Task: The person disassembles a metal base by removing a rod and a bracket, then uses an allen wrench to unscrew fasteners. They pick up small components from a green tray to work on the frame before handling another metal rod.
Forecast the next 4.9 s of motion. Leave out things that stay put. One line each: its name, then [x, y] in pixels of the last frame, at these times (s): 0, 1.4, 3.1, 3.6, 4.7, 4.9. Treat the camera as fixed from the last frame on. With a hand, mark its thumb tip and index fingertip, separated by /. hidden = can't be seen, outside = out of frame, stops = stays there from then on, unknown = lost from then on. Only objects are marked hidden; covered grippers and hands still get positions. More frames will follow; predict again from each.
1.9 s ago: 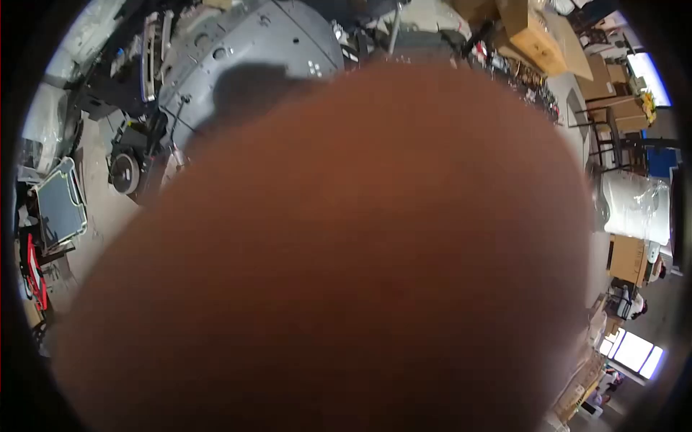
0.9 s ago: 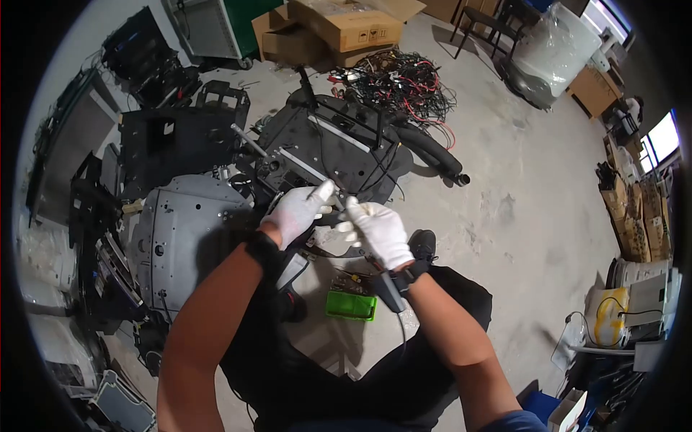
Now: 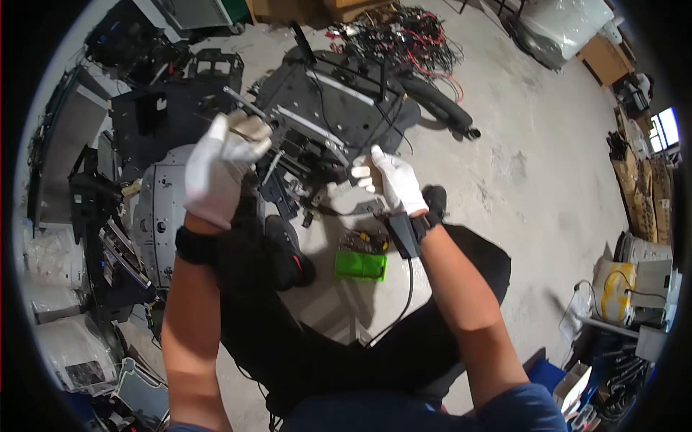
allen wrench: [227, 127] [238, 121] [240, 114] [244, 112] [233, 115] [235, 115]
left hand: [216, 118]/[242, 113] [239, 122]/[246, 113] [243, 112]/[253, 106] [236, 110]/[248, 102] [223, 112]/[242, 107] [226, 113]/[243, 107]
right hand: [377, 150]/[362, 167] [327, 164]/[323, 171] stops

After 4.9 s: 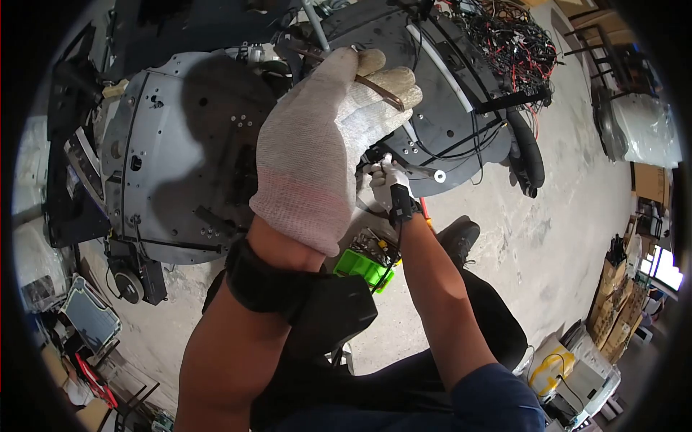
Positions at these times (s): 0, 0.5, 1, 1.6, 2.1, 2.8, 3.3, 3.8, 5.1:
allen wrench: [356, 78] [362, 81] [361, 81] [362, 81] [352, 101] [374, 90] [370, 86] [375, 92] [377, 89]
left hand: [341, 63]/[375, 66] [355, 98]/[375, 64] [352, 95]/[372, 62] [354, 95]/[365, 65] [339, 88]/[350, 67] [345, 66]/[384, 68] [337, 60]/[377, 65] [341, 65]/[383, 69] [353, 69]/[391, 70]

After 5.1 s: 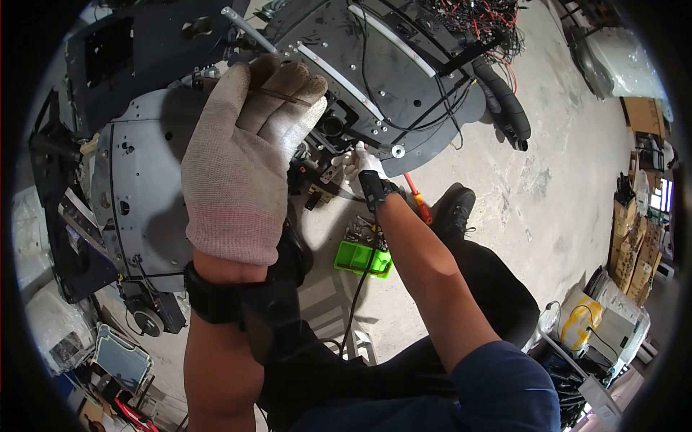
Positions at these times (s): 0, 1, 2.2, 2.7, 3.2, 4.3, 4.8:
allen wrench: [265, 92] [266, 94] [271, 93] [273, 94] stops

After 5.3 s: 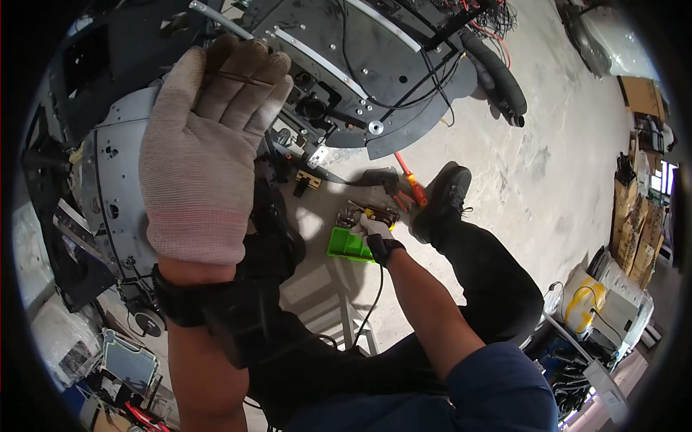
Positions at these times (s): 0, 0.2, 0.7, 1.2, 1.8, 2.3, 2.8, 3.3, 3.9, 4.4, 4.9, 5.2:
allen wrench: [229, 76] [241, 75] [226, 76] [203, 82] [168, 91] [190, 94] [264, 83] [277, 141] [295, 208] [341, 206] [340, 205] [329, 190]
left hand: [183, 73]/[237, 48] [195, 71]/[250, 45] [188, 67]/[239, 42] [164, 76]/[210, 52] [135, 89]/[175, 63] [139, 97]/[178, 63] [226, 67]/[263, 50] [277, 134]/[307, 133] [272, 165]/[299, 165] [133, 124]/[174, 93] [82, 164]/[105, 124] [86, 156]/[110, 118]
right hand: [364, 212]/[357, 228] [366, 215]/[358, 228] [377, 211]/[366, 227] [341, 141]/[331, 153] [329, 124]/[331, 136] [319, 154]/[315, 164] [358, 174]/[341, 184] [352, 200]/[306, 207] [331, 236]/[298, 254] [357, 217]/[339, 230] [361, 218]/[343, 235] [351, 201]/[334, 220]

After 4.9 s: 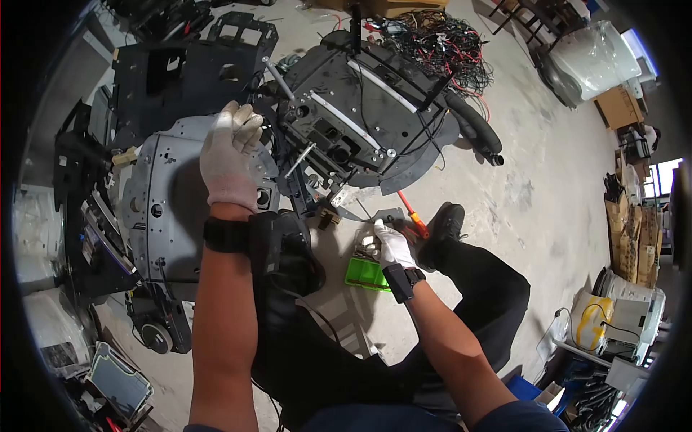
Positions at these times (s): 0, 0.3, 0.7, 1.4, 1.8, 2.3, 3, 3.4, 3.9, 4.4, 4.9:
allen wrench: [365, 211] [357, 204] [362, 211] [374, 218] [371, 221] [376, 214] [360, 221] [369, 199] [345, 164] [343, 153] [351, 166]
short silver metal rod: [299, 160] [299, 160] [299, 160] [300, 156] [308, 142] [327, 131] stops
left hand: [225, 116]/[237, 106] [231, 113]/[244, 104] [289, 126]/[292, 127] [302, 165]/[294, 162] [313, 136]/[310, 137] [313, 134]/[305, 122] [192, 120]/[201, 108] [179, 131]/[192, 116] [207, 114]/[224, 102] [232, 101]/[250, 91] [226, 101]/[240, 93]
right hand: [381, 220]/[368, 234] [372, 213]/[360, 227] [372, 219]/[364, 228] [384, 223]/[373, 229] [383, 226]/[370, 234] [388, 222]/[381, 230] [379, 231]/[374, 238] [374, 206]/[361, 211] [353, 171]/[345, 176] [350, 161]/[339, 161] [347, 176]/[343, 177]

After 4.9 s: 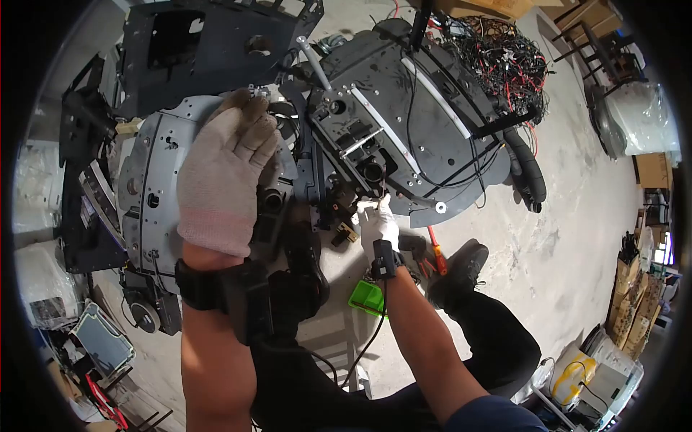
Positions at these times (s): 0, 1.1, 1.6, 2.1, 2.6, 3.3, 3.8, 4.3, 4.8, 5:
allen wrench: [384, 188] hidden [348, 164] [296, 129] [303, 114] [314, 111] [272, 57] [309, 39] [331, 26] [352, 17]
left hand: [222, 116]/[248, 100] [376, 197]/[381, 201] [344, 136]/[361, 139] [280, 103]/[312, 102] [278, 98]/[309, 94] [289, 84]/[317, 90] [283, 50]/[305, 54] [319, 31]/[333, 33] [340, 18]/[353, 26] [363, 15]/[376, 25]
right hand: [377, 201]/[371, 197] [390, 217]/[351, 236] [424, 205]/[447, 198] [417, 183]/[420, 210] [433, 181]/[430, 200] [472, 176]/[467, 198] [472, 183]/[465, 206] [473, 186]/[466, 205] [491, 188]/[478, 202] [508, 191]/[493, 202]

